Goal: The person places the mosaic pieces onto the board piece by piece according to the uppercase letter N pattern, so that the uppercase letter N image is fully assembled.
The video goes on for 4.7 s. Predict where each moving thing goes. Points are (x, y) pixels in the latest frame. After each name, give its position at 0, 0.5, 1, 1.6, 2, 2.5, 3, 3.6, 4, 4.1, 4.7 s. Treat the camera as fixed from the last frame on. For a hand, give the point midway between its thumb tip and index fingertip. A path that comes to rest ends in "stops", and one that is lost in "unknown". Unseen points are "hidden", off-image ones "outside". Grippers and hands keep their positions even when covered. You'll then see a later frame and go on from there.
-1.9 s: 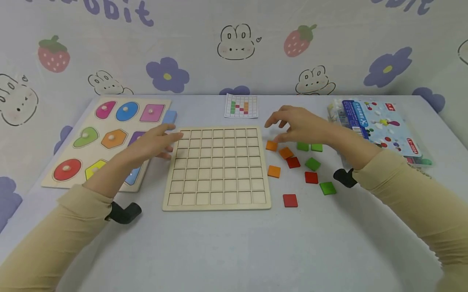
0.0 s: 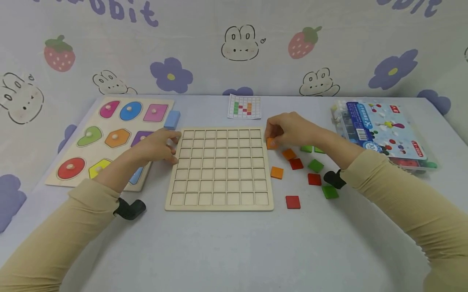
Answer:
orange square tile: (271, 144) (259, 141) (239, 144) (233, 150) stops
right hand: (271, 144) (259, 140) (241, 142) (236, 147) (236, 149) (237, 150) (250, 150) (279, 164) (278, 173) stops

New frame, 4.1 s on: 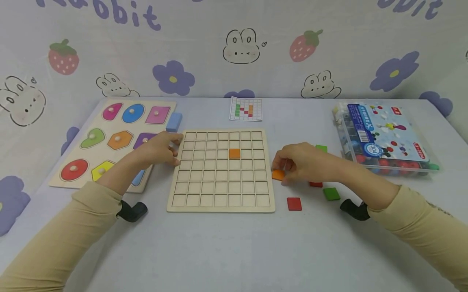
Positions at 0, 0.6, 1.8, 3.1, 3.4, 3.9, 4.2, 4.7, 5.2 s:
orange square tile: (278, 174) (278, 174) (268, 160) (235, 159) (234, 162) stops
right hand: (278, 175) (279, 174) (268, 164) (239, 154) (239, 157) (239, 161) (240, 161) (254, 147) (281, 141)

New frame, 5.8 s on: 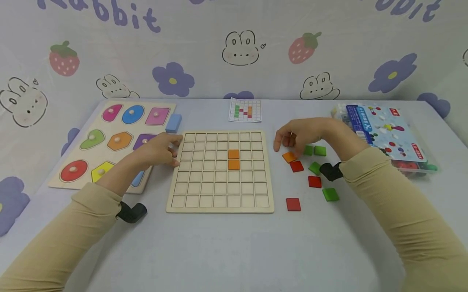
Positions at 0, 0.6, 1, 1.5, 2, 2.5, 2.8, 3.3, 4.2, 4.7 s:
orange square tile: (290, 157) (288, 157) (288, 157) (288, 156) (259, 150) (235, 162) (234, 171) (234, 176) stops
right hand: (285, 155) (287, 158) (289, 157) (288, 156) (261, 150) (239, 159) (238, 165) (237, 170) (242, 165) (262, 160)

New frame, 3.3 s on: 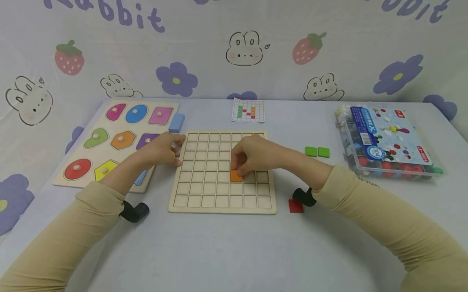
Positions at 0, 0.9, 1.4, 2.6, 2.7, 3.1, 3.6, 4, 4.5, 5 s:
red square tile: (300, 169) (300, 169) (300, 169) (300, 169) (300, 169) (300, 170) (298, 169) (291, 165) (262, 166) (239, 177)
right hand: (240, 171) (245, 165) (265, 161) (295, 162) (295, 163) (296, 167) (297, 167) (289, 162) (263, 163) (243, 171)

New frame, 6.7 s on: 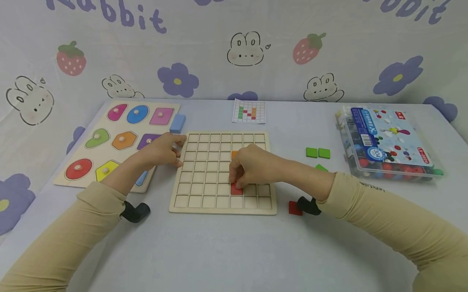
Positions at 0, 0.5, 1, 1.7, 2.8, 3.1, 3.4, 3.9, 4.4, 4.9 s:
red square tile: (295, 208) (295, 208) (295, 208) (295, 208) (295, 205) (288, 203) (252, 180) (229, 168) (224, 173) (224, 176)
right hand: (239, 183) (249, 176) (281, 191) (288, 205) (293, 204) (284, 198) (254, 175) (233, 163) (229, 167) (229, 171)

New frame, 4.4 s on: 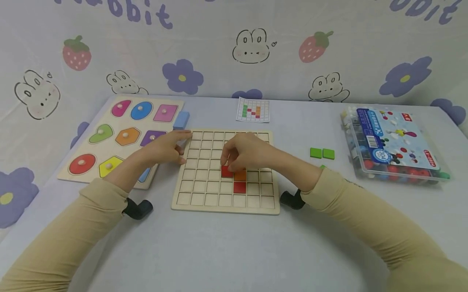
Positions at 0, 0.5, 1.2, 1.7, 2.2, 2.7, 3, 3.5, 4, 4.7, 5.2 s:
red square tile: (322, 186) (322, 186) (322, 186) (322, 186) (322, 186) (322, 186) (323, 185) (315, 186) (304, 182) (240, 165) (215, 156)
right hand: (233, 165) (232, 169) (232, 171) (239, 157) (283, 152) (312, 176) (315, 181) (312, 183) (303, 180) (242, 164) (219, 154)

